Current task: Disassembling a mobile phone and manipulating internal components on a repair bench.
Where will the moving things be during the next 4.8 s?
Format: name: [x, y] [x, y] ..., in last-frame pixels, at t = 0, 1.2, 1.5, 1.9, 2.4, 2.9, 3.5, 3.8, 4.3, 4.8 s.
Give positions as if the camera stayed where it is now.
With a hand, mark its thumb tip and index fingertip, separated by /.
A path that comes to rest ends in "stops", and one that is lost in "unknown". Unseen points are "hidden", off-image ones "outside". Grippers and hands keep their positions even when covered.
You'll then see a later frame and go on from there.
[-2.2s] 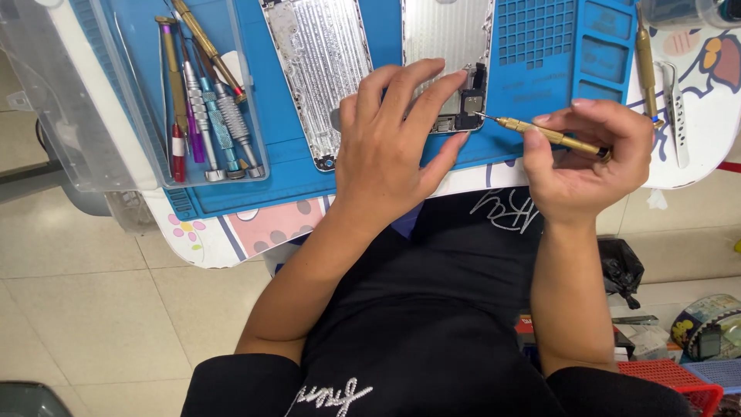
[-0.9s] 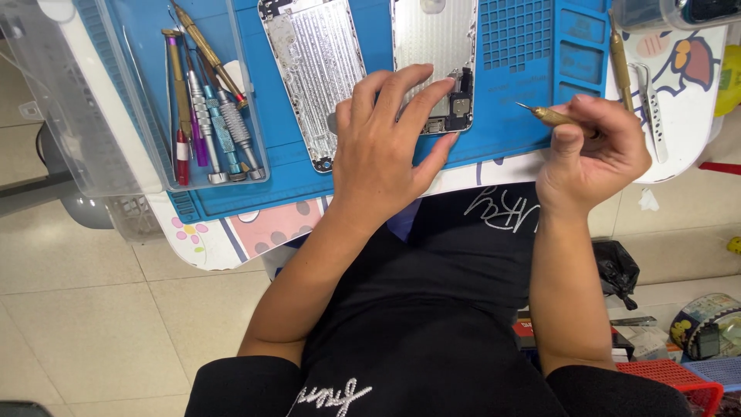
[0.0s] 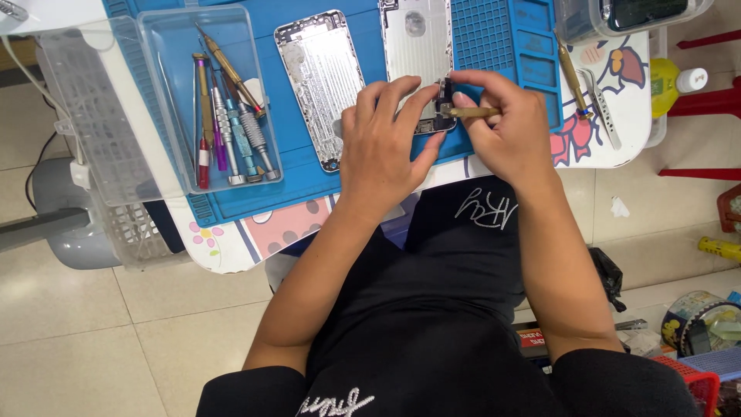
gold precision screwdriver: [472, 112] [533, 79] [525, 82] [504, 87] [444, 102] [459, 91] [498, 115] [502, 112] [533, 79] [489, 120]
black loudspeaker module: [446, 104] [491, 116] stops
small silver vibration motor: [439, 89] [439, 89] [439, 89] [439, 89] [441, 90] [451, 80] [478, 104] stops
left hand: [441, 139]/[433, 88] [436, 140]/[430, 91] [436, 141]/[431, 92] [437, 143]/[429, 86] [443, 146]/[406, 61] [442, 145]/[406, 63] [440, 142]/[418, 69] stops
right hand: [458, 100]/[455, 77] [508, 91]/[508, 92] [500, 90]/[502, 90] [487, 96]/[489, 79] [436, 112]/[441, 79] [453, 98]/[455, 70] [482, 119]/[483, 91] [492, 110]/[494, 86] [531, 74]/[538, 77] [491, 123]/[477, 119]

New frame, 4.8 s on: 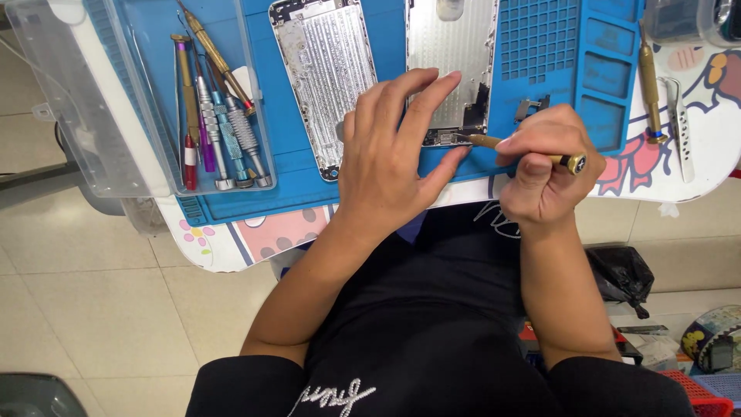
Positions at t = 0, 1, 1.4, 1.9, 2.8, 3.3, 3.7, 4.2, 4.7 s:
gold precision screwdriver: [527, 151] [512, 148] [486, 142] [483, 140] [484, 139] [479, 149] [591, 153] [552, 171] [552, 173]
left hand: [462, 154]/[451, 77] [459, 152]/[452, 78] [461, 156]/[451, 81] [458, 157]/[449, 82] [460, 157]/[450, 84] [461, 158]/[452, 84] [465, 160]/[453, 86] [487, 195]/[498, 132] [487, 194]/[496, 138]
right hand: [529, 161]/[513, 142] [475, 153]/[485, 135] [467, 144]/[489, 134] [469, 152]/[476, 116] [472, 152]/[475, 128] [482, 157]/[457, 125] [567, 149]/[601, 118] [541, 158]/[576, 149] [536, 157]/[569, 148]

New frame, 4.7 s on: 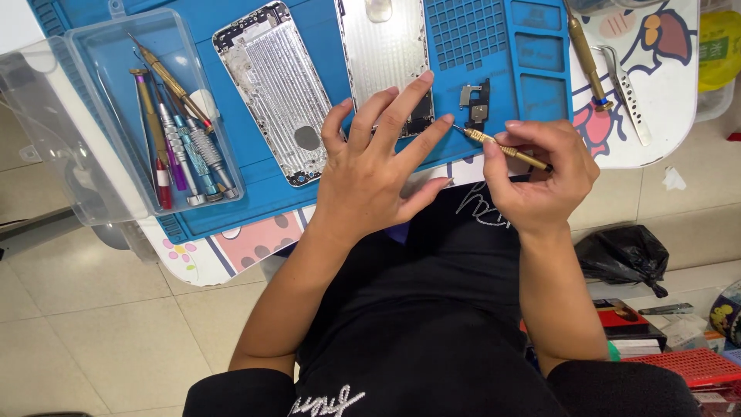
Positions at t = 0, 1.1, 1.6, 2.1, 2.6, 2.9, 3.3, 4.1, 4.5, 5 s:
gold precision screwdriver: [507, 151] [517, 126] [446, 129] [437, 131] [437, 132] [436, 135] [434, 137] hidden hidden [375, 138]
left hand: [448, 178]/[445, 123] [406, 150]/[390, 96] [382, 144]/[372, 119] [389, 148]/[368, 115] [389, 147]/[368, 114] [389, 148]/[368, 115] [387, 150]/[368, 116] [381, 149]/[365, 116] [379, 149]/[362, 118] [380, 150]/[364, 122]
right hand: [492, 137]/[518, 125] [523, 129]/[527, 122] [447, 129]/[440, 117] [432, 127]/[430, 119] [429, 129]/[428, 123] [429, 131]/[427, 126] [431, 134]/[431, 125] [388, 129]/[400, 122] [405, 144]/[368, 121] [376, 144]/[354, 111]

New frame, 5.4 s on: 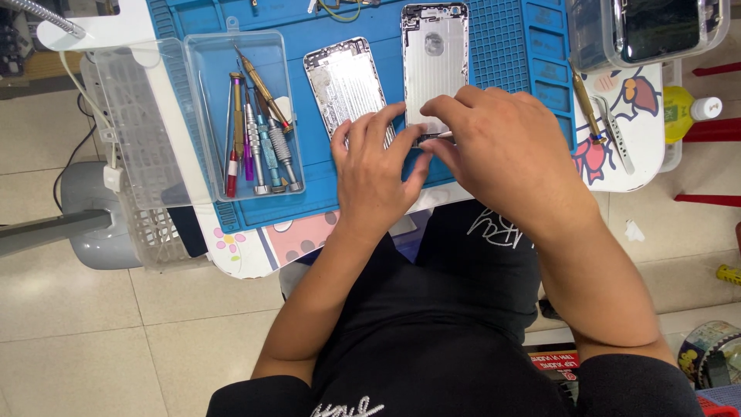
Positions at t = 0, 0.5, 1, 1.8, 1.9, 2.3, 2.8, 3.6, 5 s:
gold precision screwdriver: [442, 137] [448, 138] [490, 142] [510, 163] [511, 163] [513, 165] [511, 166] [516, 168] [527, 141]
left hand: [427, 157]/[420, 130] [427, 158]/[420, 130] [427, 156]/[420, 126] [456, 186]/[455, 145] [458, 190]/[456, 143] [463, 195]/[460, 141] [467, 204]/[465, 142] [464, 209]/[462, 139] [430, 162]/[417, 140]
right hand: [431, 143]/[433, 109] [447, 144]/[439, 114] [480, 149]/[466, 102] [508, 157]/[532, 146] [507, 156]/[532, 146] [506, 157]/[532, 146] [504, 157]/[529, 145] [512, 160]/[546, 150] [533, 140]/[529, 140]

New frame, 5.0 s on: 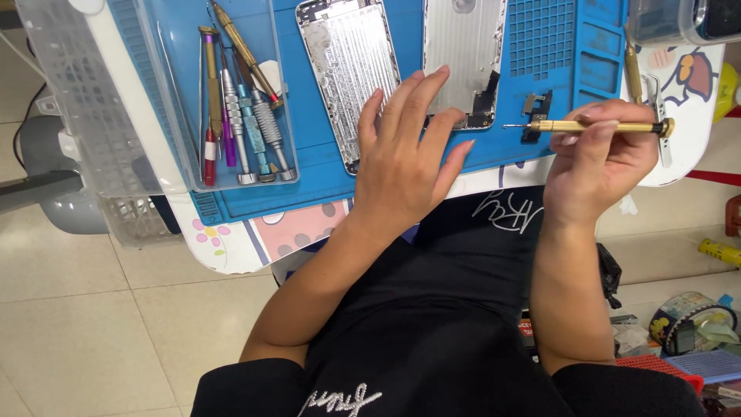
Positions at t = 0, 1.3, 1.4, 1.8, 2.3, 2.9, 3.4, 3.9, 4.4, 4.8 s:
gold precision screwdriver: [591, 126] [574, 128] [575, 129] [573, 129] [586, 137] [555, 215] [546, 208] [557, 139] [542, 140] [569, 140]
tiny metal bracket: hidden [459, 118] [462, 118] [460, 120] [477, 124] [519, 195] [516, 188] [516, 125] [505, 127] [514, 122]
left hand: [469, 147]/[455, 118] [470, 134]/[452, 121] [470, 133]/[454, 120] [469, 132]/[452, 116] [474, 128]/[460, 123] [522, 202]/[524, 169] [515, 190]/[519, 146] [481, 162]/[489, 138] [477, 161]/[485, 133] [473, 162]/[480, 136]
right hand: [602, 127]/[591, 124] [574, 128]/[567, 126] [574, 127]/[567, 125] [570, 127]/[566, 125] [623, 138]/[579, 133] [514, 196]/[527, 184] [509, 197]/[523, 177] [515, 132]/[534, 116] [511, 136]/[522, 123] [538, 133]/[545, 114]

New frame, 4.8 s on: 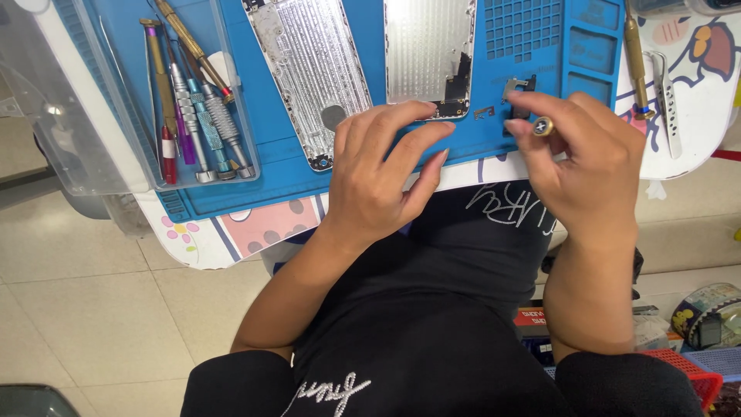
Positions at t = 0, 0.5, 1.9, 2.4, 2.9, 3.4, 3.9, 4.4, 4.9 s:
gold precision screwdriver: [544, 130] [552, 130] [501, 126] [500, 125] [490, 121] [477, 118] [464, 115] [451, 112] [468, 124]
left hand: [440, 154]/[442, 127] [427, 152]/[412, 93] [423, 152]/[417, 101] stops
right hand: [511, 122]/[517, 101] [598, 147]/[542, 116] [510, 135]/[488, 116] [513, 126]/[487, 116] [459, 110]/[466, 105] [436, 135]/[452, 121] [427, 141]/[438, 98] [440, 125]/[449, 85] [460, 134]/[447, 91]

